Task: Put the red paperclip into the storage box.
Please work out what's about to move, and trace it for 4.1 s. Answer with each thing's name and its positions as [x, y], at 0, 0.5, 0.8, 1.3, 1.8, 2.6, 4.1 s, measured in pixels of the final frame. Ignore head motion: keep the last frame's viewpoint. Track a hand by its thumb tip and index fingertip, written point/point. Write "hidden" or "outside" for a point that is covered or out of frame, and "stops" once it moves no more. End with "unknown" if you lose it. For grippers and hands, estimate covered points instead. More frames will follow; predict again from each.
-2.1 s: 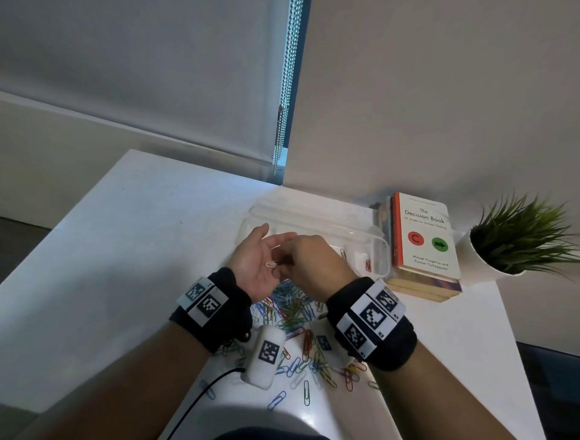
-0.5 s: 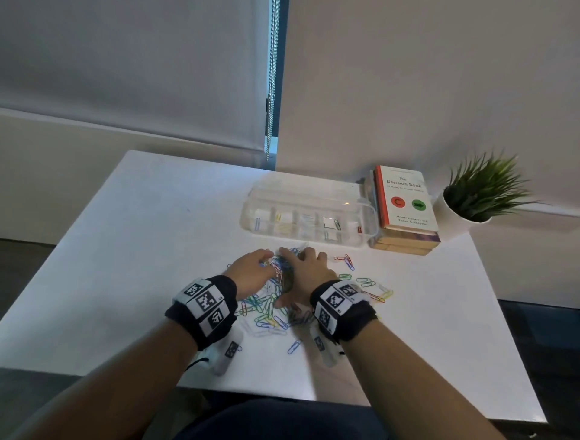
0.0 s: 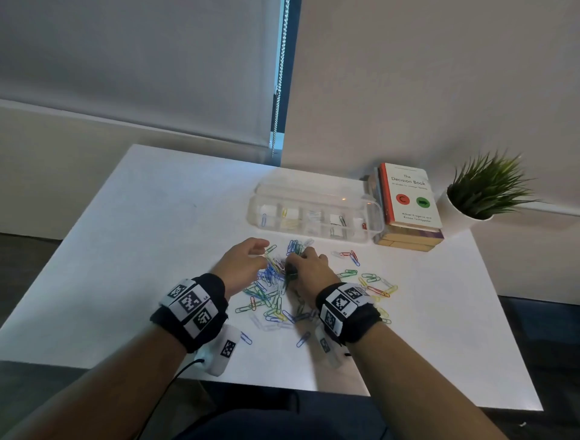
bunch of colored paperclips: hidden [310, 265] [322, 247] [296, 239] [277, 223] [269, 234] [251, 222]
left hand: [262, 261]/[269, 243] [275, 253]/[282, 248] [291, 240]/[304, 247] [304, 223]/[315, 222] [270, 205]/[290, 200] [263, 218]/[285, 212] [241, 208]/[260, 199]
right hand: [298, 278]/[287, 263] [317, 272]/[306, 270] [321, 244]/[314, 242] [305, 237]/[289, 227] [289, 242]/[301, 232] [286, 225]/[282, 229] [275, 227]/[272, 223]

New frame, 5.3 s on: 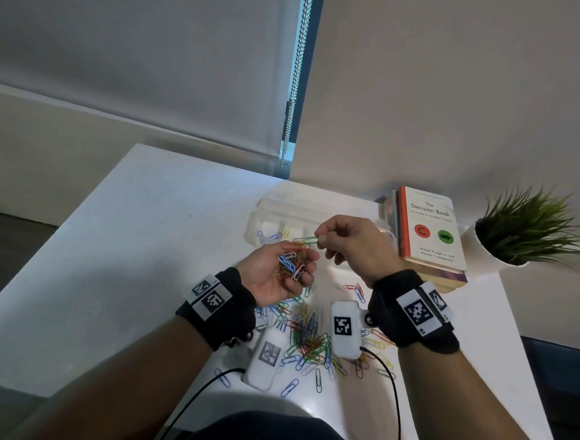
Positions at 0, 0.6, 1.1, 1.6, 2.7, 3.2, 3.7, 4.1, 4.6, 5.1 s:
bunch of colored paperclips: [290, 264] [275, 260] [285, 266] [276, 258] [284, 259] [288, 255] [282, 256] [289, 261] [289, 264] [282, 263]
green paperclip: [307, 240] [350, 235] hidden hidden hidden hidden hidden hidden hidden hidden
red paperclip: hidden hidden hidden [313, 251] [334, 227] [376, 254] [376, 254] hidden hidden hidden
blue paperclip: hidden hidden hidden hidden hidden hidden hidden [291, 247] [290, 245] [292, 233]
left hand: [306, 249]/[317, 259] [287, 245]/[287, 251] [297, 249]/[302, 252] [280, 236]/[305, 236] [283, 235]/[306, 243] [285, 233]/[313, 236] [286, 237]/[300, 242] [289, 239]/[311, 241] [292, 241]/[313, 242] [284, 240]/[300, 247]
right hand: [322, 240]/[317, 238] [365, 227]/[358, 231] [288, 254]/[286, 244] [311, 237]/[308, 236] [341, 232]/[345, 239] [387, 239]/[383, 241] [287, 260]/[284, 254] [294, 250]/[294, 250] [293, 243]/[287, 248] [297, 240]/[288, 229]

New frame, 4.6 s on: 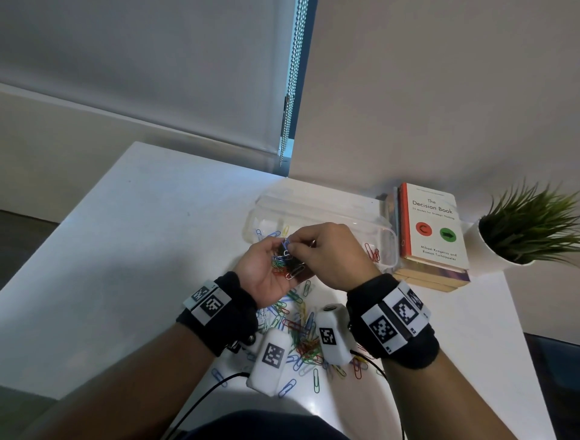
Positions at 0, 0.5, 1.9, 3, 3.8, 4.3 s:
bunch of colored paperclips: [285, 264] [278, 263] [268, 258] [275, 263] [276, 262] [276, 255]
blue paperclip: [285, 245] [288, 233] hidden hidden hidden hidden
white paperclip: hidden hidden hidden hidden [284, 250] [333, 231]
left hand: [289, 241]/[309, 241] [281, 240]/[297, 246] [263, 236]/[290, 240] [275, 237]/[291, 245] [281, 236]/[301, 239] [274, 232]/[296, 238]
right hand: [289, 243]/[283, 248] [293, 240]/[283, 229] [295, 251]/[293, 251] [287, 250]/[280, 254] [293, 250]/[294, 254] [339, 227]/[335, 231]

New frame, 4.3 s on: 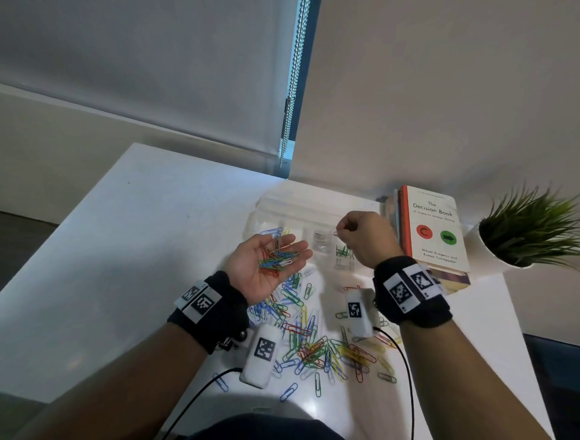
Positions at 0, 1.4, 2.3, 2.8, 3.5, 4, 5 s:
bunch of colored paperclips: [277, 259] [284, 268] [288, 261] [285, 259] [291, 265] stops
left hand: [276, 236]/[298, 241] [287, 243]/[312, 249] [288, 240]/[315, 246] [285, 238]/[310, 242] [291, 239]/[322, 242] stops
right hand: [341, 230]/[337, 235] [299, 266]/[289, 258] [346, 233]/[344, 234] [362, 237]/[357, 234] [314, 256]/[309, 257] [326, 247]/[318, 247] [301, 263]/[294, 256]

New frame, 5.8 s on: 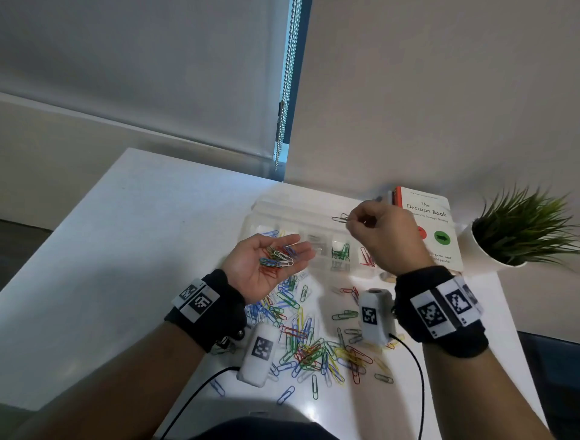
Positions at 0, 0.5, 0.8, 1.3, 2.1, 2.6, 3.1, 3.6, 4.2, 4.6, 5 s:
bunch of colored paperclips: [276, 259] [275, 256] [280, 256] [277, 263] [278, 262] [274, 256] [267, 253] [274, 260] [274, 263] [275, 263] [263, 262]
green paperclip: [340, 219] [341, 245] hidden hidden hidden hidden hidden hidden hidden hidden hidden
white paperclip: hidden hidden hidden hidden [297, 249] [333, 230] [327, 235] hidden hidden hidden hidden
left hand: [277, 240]/[302, 239] [276, 237]/[300, 235] [280, 237]/[305, 236] [278, 240]/[305, 238] [278, 242]/[304, 240] [277, 238]/[301, 238] [268, 234]/[291, 233] [280, 238]/[301, 239] [282, 241]/[307, 242] [277, 240]/[305, 241] [266, 241]/[291, 241]
right hand: [351, 221]/[348, 225] [353, 242]/[345, 243] [344, 236]/[340, 234] [290, 266]/[283, 255] [305, 246]/[303, 249] [339, 228]/[336, 228] [337, 229]/[330, 234] [292, 254]/[281, 239] [295, 251]/[289, 245] [300, 261]/[288, 259] [298, 241]/[298, 242]

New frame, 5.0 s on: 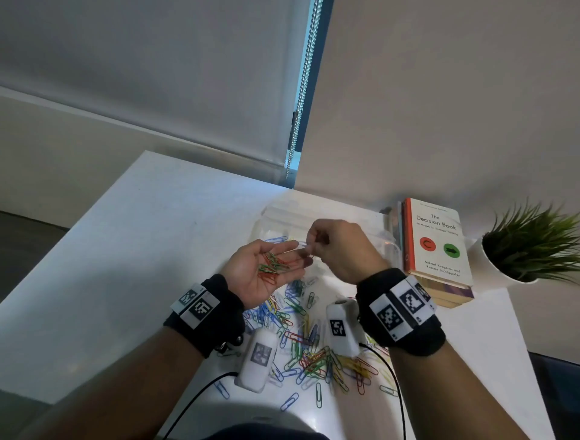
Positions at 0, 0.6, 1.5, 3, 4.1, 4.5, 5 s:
bunch of colored paperclips: [272, 267] [263, 271] [280, 269] [279, 271] [275, 266] [277, 267] [283, 271]
green paperclip: hidden hidden hidden [290, 255] [354, 237] hidden hidden
left hand: [276, 246]/[300, 247] [264, 242]/[292, 251] [278, 231]/[316, 250] [271, 227]/[314, 250] [266, 226]/[306, 247] [268, 224]/[308, 246] [272, 226]/[318, 249]
right hand: [307, 248]/[308, 248] [294, 227]/[293, 227] [306, 249]/[303, 252] [288, 259]/[282, 252] [362, 238]/[356, 235] [370, 241]/[358, 240] [293, 265]/[285, 261]

